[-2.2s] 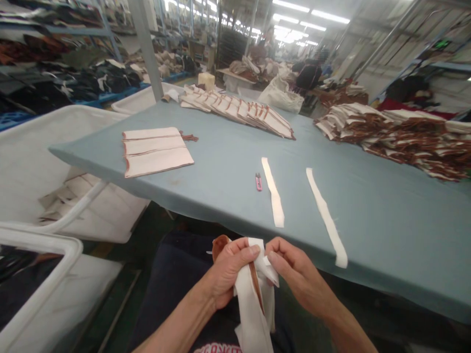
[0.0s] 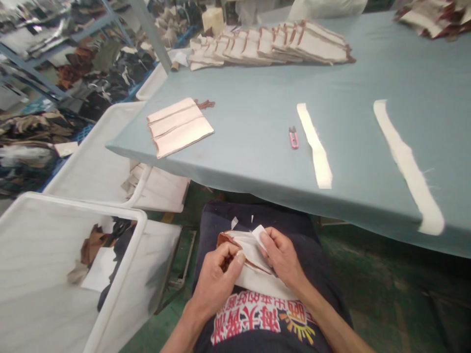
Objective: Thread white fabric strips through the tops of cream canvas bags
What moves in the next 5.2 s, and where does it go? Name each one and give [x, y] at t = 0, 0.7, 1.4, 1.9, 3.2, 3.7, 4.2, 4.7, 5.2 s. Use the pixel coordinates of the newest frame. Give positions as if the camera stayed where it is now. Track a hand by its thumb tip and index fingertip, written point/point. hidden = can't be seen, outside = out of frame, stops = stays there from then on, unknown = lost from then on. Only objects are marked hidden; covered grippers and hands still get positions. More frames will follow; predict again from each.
cream canvas bag with brown lining: [249, 265] [253, 274] [253, 277] [254, 271] [248, 269] [249, 269] [253, 268] [255, 271] [253, 279]
white fabric strip: [259, 235] [259, 244] [279, 281] [271, 258] [265, 256] [265, 256] [263, 253] [263, 258] [263, 266]
left hand: [244, 253]/[240, 267] [253, 257]/[246, 272] [254, 245]/[247, 273] [255, 243]/[244, 274] [249, 243]/[240, 270] [247, 243]/[241, 268] [246, 234]/[241, 261] [253, 258]/[249, 263] [241, 260]/[245, 270]
right hand: [260, 232]/[262, 248] [259, 242]/[265, 258] [272, 275]/[286, 297] [265, 253]/[273, 269] [259, 254]/[271, 267] [259, 255]/[271, 269] [256, 245]/[268, 258] [254, 248]/[265, 258] [249, 257]/[263, 264]

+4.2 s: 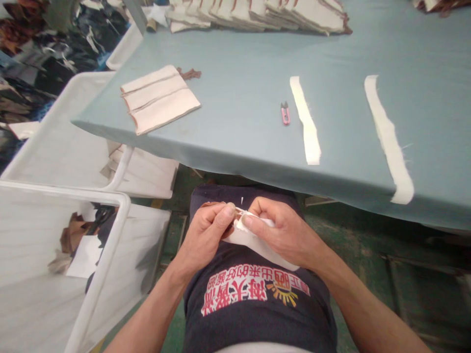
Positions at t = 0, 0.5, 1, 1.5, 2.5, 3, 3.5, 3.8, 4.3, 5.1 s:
cream canvas bag with brown lining: [241, 238] [244, 241] [241, 248] [241, 246] [227, 215] [241, 253] [240, 248] [244, 249] [242, 263] [222, 258]
white fabric strip: [252, 225] [251, 229] [251, 236] [251, 244] [241, 250] [227, 264] [231, 261] [232, 263] [230, 271] [246, 267]
left hand: [235, 205]/[229, 233] [241, 229]/[237, 234] [230, 232]/[233, 241] [232, 230]/[244, 236] [225, 218]/[221, 227] [212, 224]/[209, 232] [222, 218]/[212, 232] [226, 219]/[214, 234] [233, 220]/[219, 231] [223, 220]/[217, 230]
right hand: [245, 216]/[257, 228] [243, 220]/[254, 230] [237, 228]/[251, 234] [239, 224]/[253, 231] [235, 225]/[243, 234] [220, 218]/[213, 225] [224, 213]/[227, 228] [234, 213]/[236, 223] [235, 212]/[250, 228] [234, 222]/[249, 229]

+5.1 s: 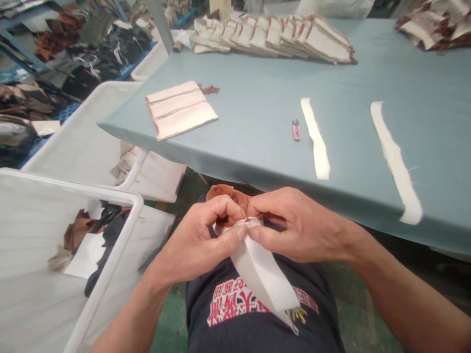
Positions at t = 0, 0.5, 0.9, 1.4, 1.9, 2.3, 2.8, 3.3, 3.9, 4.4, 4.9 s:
cream canvas bag with brown lining: [243, 260] [242, 260] [245, 262] [245, 262] [247, 263] [245, 265] [246, 264] [249, 259] [251, 266] [252, 269] [248, 232]
white fabric strip: [266, 270] [268, 270] [273, 279] [271, 278] [273, 277] [270, 283] [273, 283] [284, 282] [289, 287] [291, 288] [296, 298]
left hand: [244, 224]/[238, 233] [235, 226]/[242, 235] [240, 240]/[255, 234] [243, 236]/[251, 235] [240, 238]/[252, 238] [237, 238]/[249, 242] [238, 245]/[253, 241] [266, 231]/[236, 252] [274, 241]/[238, 258] [273, 249]/[248, 269] [269, 264]/[261, 272]
right hand: [254, 226]/[269, 234] [251, 229]/[262, 240] [257, 239]/[259, 245] [254, 237]/[256, 245] [253, 237]/[255, 244] [258, 237]/[254, 247] [265, 245]/[257, 246] [281, 244]/[269, 248] [274, 249]/[264, 243] [277, 255]/[271, 248] [284, 260]/[273, 253]

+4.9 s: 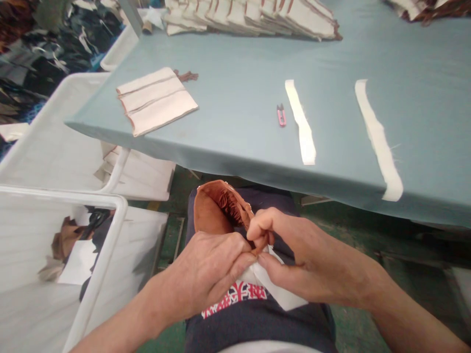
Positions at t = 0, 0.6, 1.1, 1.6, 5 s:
cream canvas bag with brown lining: [230, 227] [223, 222] [234, 263] [235, 256] hidden
white fabric strip: [278, 290] [277, 287] [257, 285] [251, 283] hidden
left hand: [250, 259]/[246, 266] [236, 250]/[225, 272] [233, 242]/[219, 258] [226, 241]/[239, 243] unknown
right hand: [268, 253]/[254, 247] [243, 234]/[256, 255] [228, 235]/[254, 250] [247, 234]/[243, 250] unknown

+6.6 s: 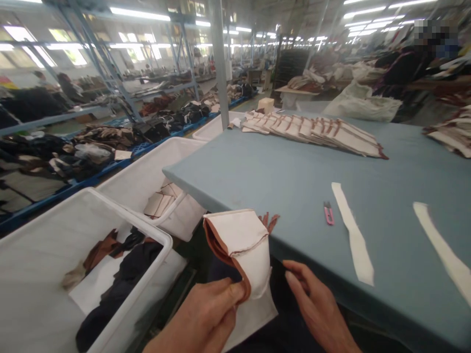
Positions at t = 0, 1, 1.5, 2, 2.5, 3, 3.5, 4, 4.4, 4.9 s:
cream canvas bag with brown lining: [243, 260] [320, 326] outside outside [319, 348] [308, 347] outside [288, 341] outside outside
left hand: [232, 305]/[250, 307] [238, 291]/[256, 296] [295, 323]/[307, 324] [326, 333]/[329, 348] [341, 329]/[342, 345] [323, 325]/[330, 348] [321, 340]/outside [299, 300]/[289, 319] [301, 315]/[291, 339] [300, 306]/[279, 329]
right hand: [287, 274]/[284, 267] [371, 316]/[361, 329] [371, 328]/[362, 348] [333, 295]/[325, 310] [339, 335]/[350, 342] [327, 325]/[338, 342] [313, 334]/[327, 352] [307, 316]/[303, 316] [298, 336]/[302, 309] [287, 318]/[304, 326]

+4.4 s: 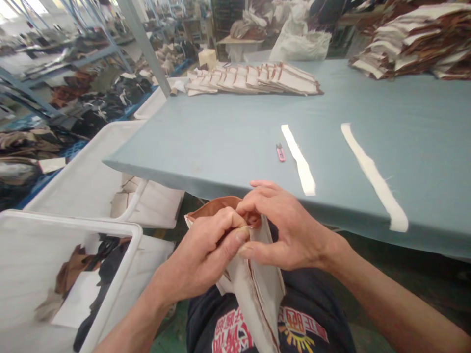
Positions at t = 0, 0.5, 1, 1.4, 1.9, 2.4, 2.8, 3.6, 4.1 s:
cream canvas bag with brown lining: [250, 275] [248, 276] [241, 280] [243, 283] [249, 273] [269, 286] [269, 284] [256, 279] [255, 279]
left hand: [242, 230]/[235, 250] [237, 222]/[229, 249] [229, 217]/[232, 245] [230, 245]/[222, 249] [238, 233]/[230, 242] [255, 234]/[247, 242] [246, 227]/[253, 236] [243, 252]/[261, 240] [246, 244]/[250, 250]
right hand: [236, 244]/[242, 224] [237, 239]/[254, 239] [237, 236]/[236, 232] [231, 236]/[249, 241] [245, 233]/[259, 238] [258, 236]/[282, 240] [263, 231]/[275, 240] [259, 247]/[263, 251] [259, 235]/[260, 249]

